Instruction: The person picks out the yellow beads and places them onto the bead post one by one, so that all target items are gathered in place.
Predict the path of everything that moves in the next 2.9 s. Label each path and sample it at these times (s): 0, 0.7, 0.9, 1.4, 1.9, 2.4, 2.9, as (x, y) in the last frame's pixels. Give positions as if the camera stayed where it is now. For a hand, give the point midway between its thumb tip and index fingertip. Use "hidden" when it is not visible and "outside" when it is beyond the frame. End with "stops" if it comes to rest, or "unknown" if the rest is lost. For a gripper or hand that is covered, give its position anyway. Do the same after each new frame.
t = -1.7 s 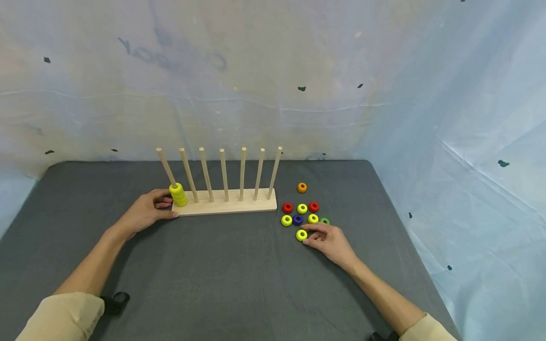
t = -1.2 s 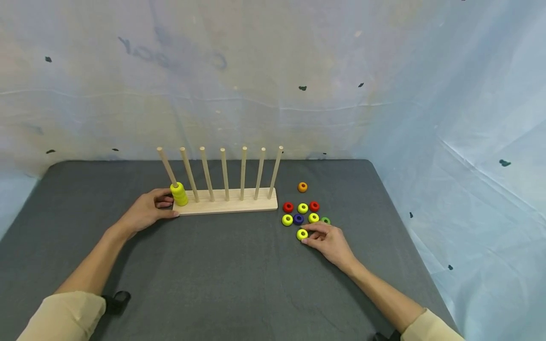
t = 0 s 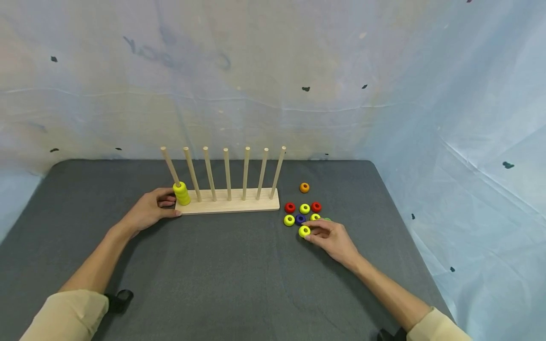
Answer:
yellow bead: (305, 231) (308, 204) (305, 197) (299, 185) (293, 171) (277, 159) (257, 149)
right hand: (301, 233) (304, 206) (301, 199) (295, 186) (289, 174) (273, 160) (253, 150)

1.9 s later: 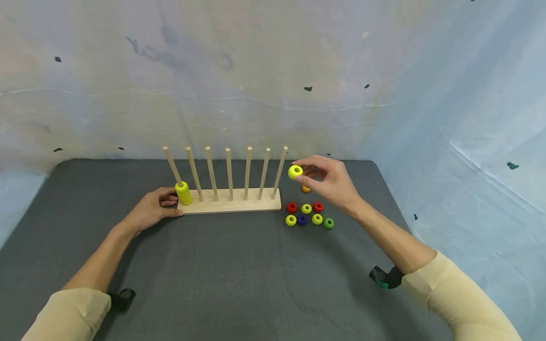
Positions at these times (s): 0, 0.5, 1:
yellow bead: (295, 171) (279, 159) (259, 149)
right hand: (291, 174) (275, 160) (255, 150)

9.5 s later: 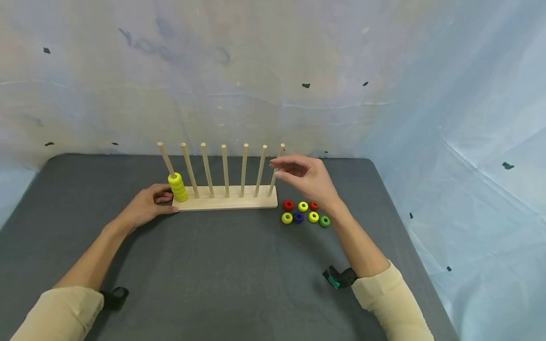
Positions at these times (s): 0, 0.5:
right hand: (272, 170) (287, 185)

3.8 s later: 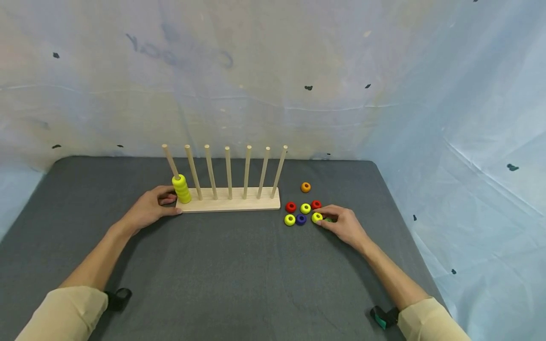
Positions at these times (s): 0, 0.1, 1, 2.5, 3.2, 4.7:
yellow bead: (317, 218) (317, 218) (319, 203) (306, 163) (294, 146) (247, 134)
right hand: (312, 219) (313, 218) (315, 204) (302, 163) (291, 147) (241, 135)

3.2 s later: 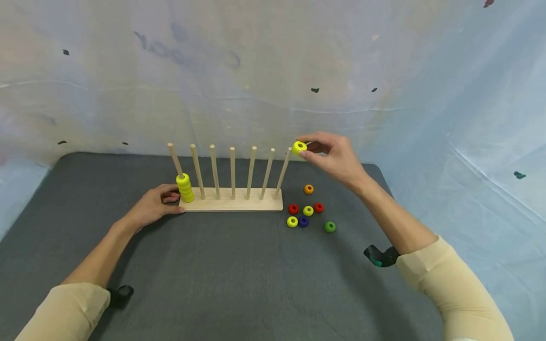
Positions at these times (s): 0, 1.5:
yellow bead: (299, 148) (253, 135)
right hand: (296, 149) (247, 136)

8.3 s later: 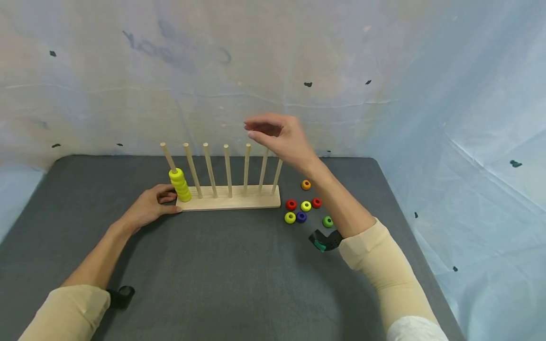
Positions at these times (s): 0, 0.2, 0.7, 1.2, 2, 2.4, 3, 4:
right hand: (243, 130) (252, 130) (274, 134) (286, 140) (300, 169) (304, 184) (306, 200) (305, 206)

